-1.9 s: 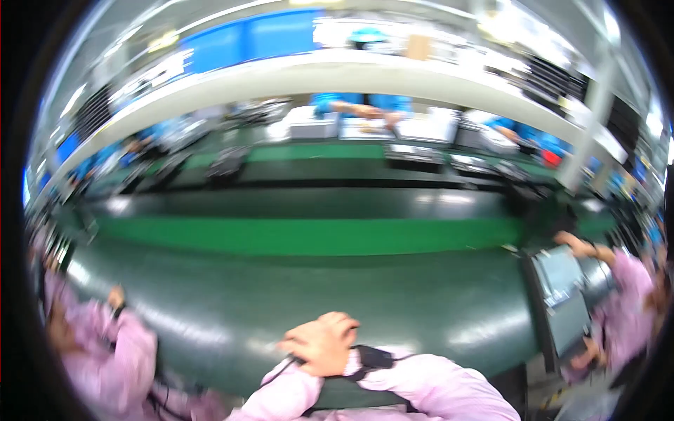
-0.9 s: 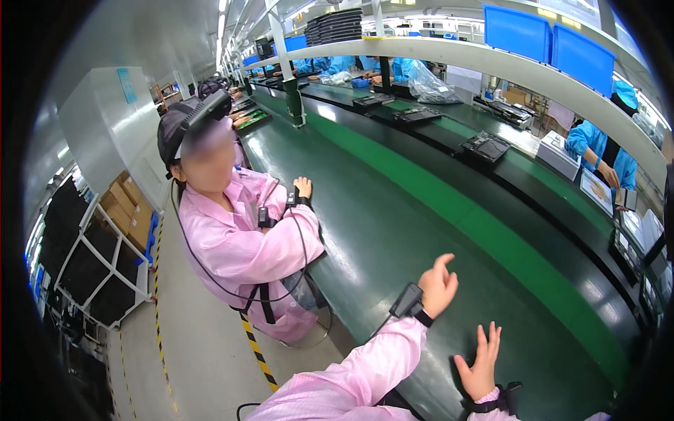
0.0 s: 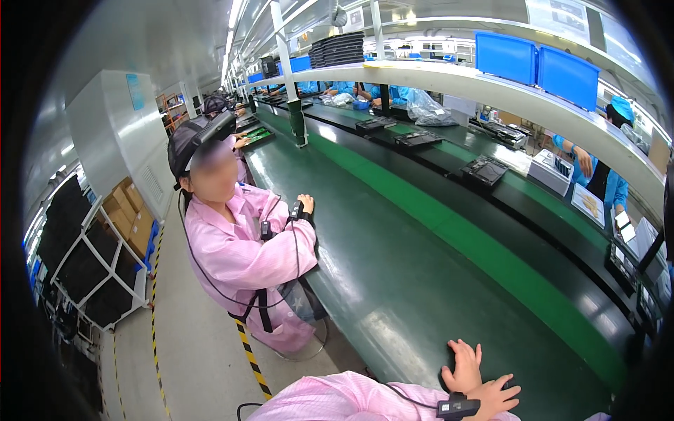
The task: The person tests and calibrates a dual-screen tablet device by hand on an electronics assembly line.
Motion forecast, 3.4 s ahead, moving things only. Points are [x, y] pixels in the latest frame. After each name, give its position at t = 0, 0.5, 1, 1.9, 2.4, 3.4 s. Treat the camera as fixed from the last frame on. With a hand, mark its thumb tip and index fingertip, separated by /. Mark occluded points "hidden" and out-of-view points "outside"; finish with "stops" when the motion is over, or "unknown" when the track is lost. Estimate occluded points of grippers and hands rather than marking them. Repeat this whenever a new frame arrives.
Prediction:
black foam tray holding two tablets: hidden hidden hidden [632, 353] [630, 344] [572, 338]
left hand: [508, 413]/[514, 404] [513, 402]/[520, 383] [501, 412]/[509, 399] [470, 339]/[482, 321] [472, 341]/[481, 322] [483, 326]/[487, 307]
right hand: [443, 370]/[452, 345] [441, 363]/[448, 342] [427, 360]/[433, 344] [600, 388]/[612, 387] [606, 380]/[619, 376] [492, 385]/[507, 382]

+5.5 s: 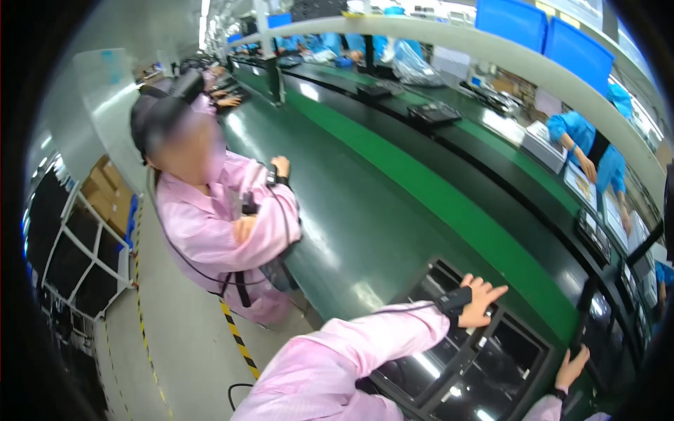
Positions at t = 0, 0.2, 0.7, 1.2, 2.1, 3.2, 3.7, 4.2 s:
black foam tray holding two tablets: [463, 356] [462, 354] [459, 370] [459, 370] hidden hidden hidden hidden
black foam tray holding two tablets: [600, 335] [596, 327] [580, 316] [541, 321] [456, 362] [445, 358] [441, 354] [449, 357]
left hand: [484, 312]/[501, 282] [486, 299]/[495, 270] [482, 287]/[491, 270] [486, 304]/[476, 264] [354, 319]/[379, 276] [467, 306]/[492, 265] [407, 292]/[418, 234] [404, 274]/[409, 236]
right hand: [569, 350]/[583, 343] [569, 339]/[579, 334] [559, 323]/[572, 321] [462, 354]/[481, 344] outside/[494, 420] [528, 345]/[543, 338] [517, 346]/[540, 331] [522, 343]/[539, 333]

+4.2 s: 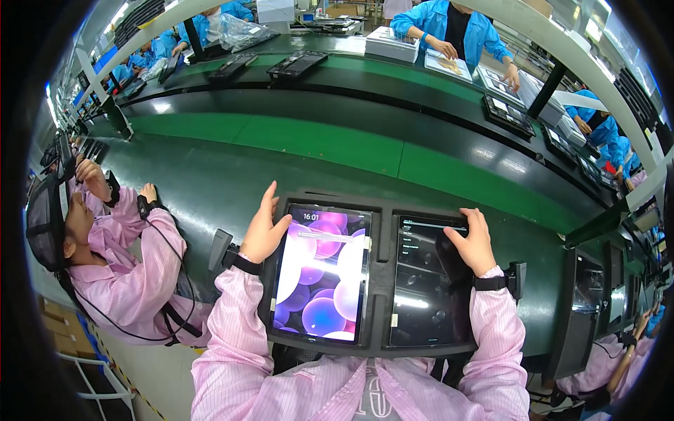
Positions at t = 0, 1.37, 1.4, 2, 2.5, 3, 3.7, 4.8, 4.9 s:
black foam tray holding two tablets: [380, 276] [388, 277] [388, 275] [390, 265] [390, 273] stops
left hand: [291, 224]/[277, 187] [283, 232]/[297, 190] [282, 231]/[296, 189] [278, 233]/[288, 191] [282, 232]/[293, 193] [282, 233]/[296, 194] [299, 235]/[292, 191] [284, 313]/[291, 253] [283, 310]/[291, 251]
right hand: [450, 228]/[463, 211] [436, 225]/[457, 212] [436, 224]/[457, 211] [434, 234]/[456, 214] [434, 233]/[456, 215] [436, 227]/[456, 212] [440, 226]/[458, 212] [415, 323]/[423, 249] [415, 322]/[418, 249]

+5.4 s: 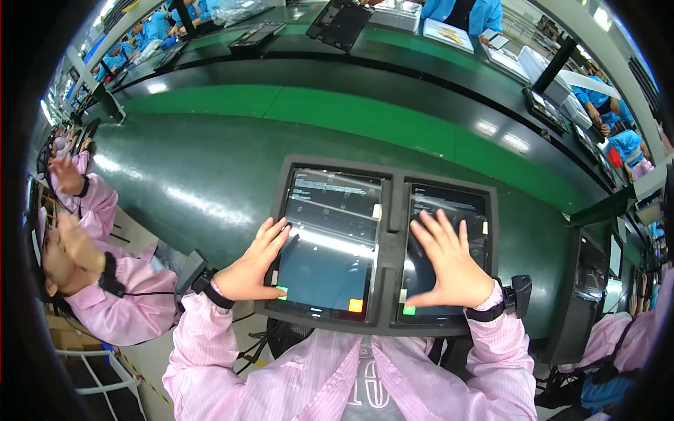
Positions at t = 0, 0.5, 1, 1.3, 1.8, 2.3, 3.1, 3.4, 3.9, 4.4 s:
left hand: [282, 293]/[289, 229] [288, 210]/[291, 175] [284, 224]/[278, 179] [279, 280]/[276, 222] [284, 247]/[281, 201] [285, 232]/[289, 187] [279, 293]/[280, 227] [293, 253]/[278, 197] [291, 252]/[280, 198] [289, 244]/[271, 195]
right hand: [411, 299]/[417, 224] [418, 253]/[436, 203] [415, 272]/[431, 207] [406, 305]/[405, 230] [419, 264]/[437, 206] [416, 264]/[432, 207] [414, 283]/[428, 218] [413, 282]/[426, 224] [419, 272]/[440, 208] [455, 231]/[485, 200]

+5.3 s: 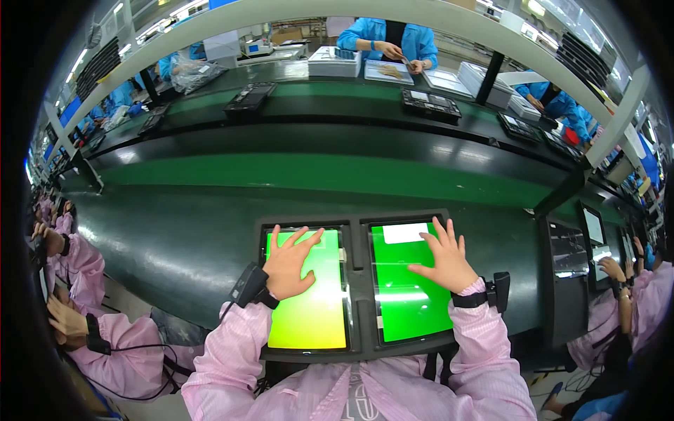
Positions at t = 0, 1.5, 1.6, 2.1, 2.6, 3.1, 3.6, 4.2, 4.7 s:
black foam tray holding two tablets: [361, 285] [353, 287] [353, 286] [350, 286] [347, 286] [349, 288] [346, 289] [346, 288] [340, 287]
left hand: [309, 273]/[316, 230] [253, 310]/[248, 278] [252, 306]/[246, 274] [243, 319]/[236, 285] [289, 352]/[308, 334] [327, 359]/[346, 345] [248, 279]/[258, 249] [328, 275]/[360, 245] [290, 338]/[322, 311]
right hand: [411, 267]/[426, 234] [470, 258]/[446, 245] [470, 262]/[453, 245] [454, 265]/[451, 244] [450, 266]/[447, 243] [449, 267]/[446, 246] stops

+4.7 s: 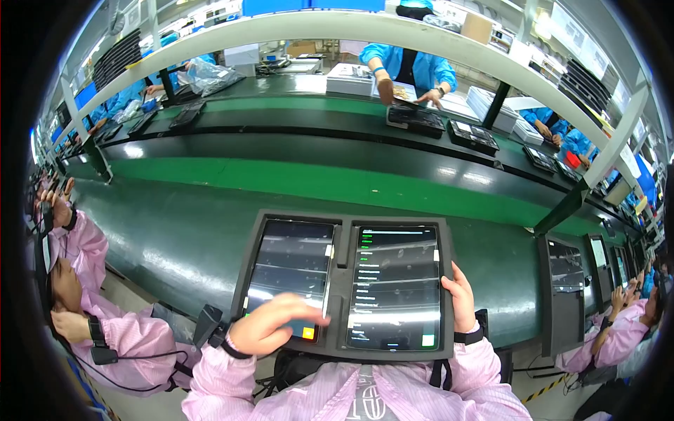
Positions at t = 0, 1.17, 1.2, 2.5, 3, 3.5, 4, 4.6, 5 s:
black foam tray holding two tablets: [339, 286] [171, 239] stops
left hand: [286, 331]/[320, 307] [280, 327]/[287, 311] [282, 321]/[286, 302] [307, 337]/[331, 320] [286, 273]/[284, 267] [290, 240]/[284, 240] [288, 243]/[285, 228] stops
right hand: [441, 279]/[443, 256] [359, 180]/[355, 154] [375, 201]/[377, 169] [421, 342]/[428, 310] [410, 265]/[421, 232] [418, 243]/[432, 227] [396, 265]/[404, 237] [431, 309]/[448, 269] [393, 364]/[399, 321]

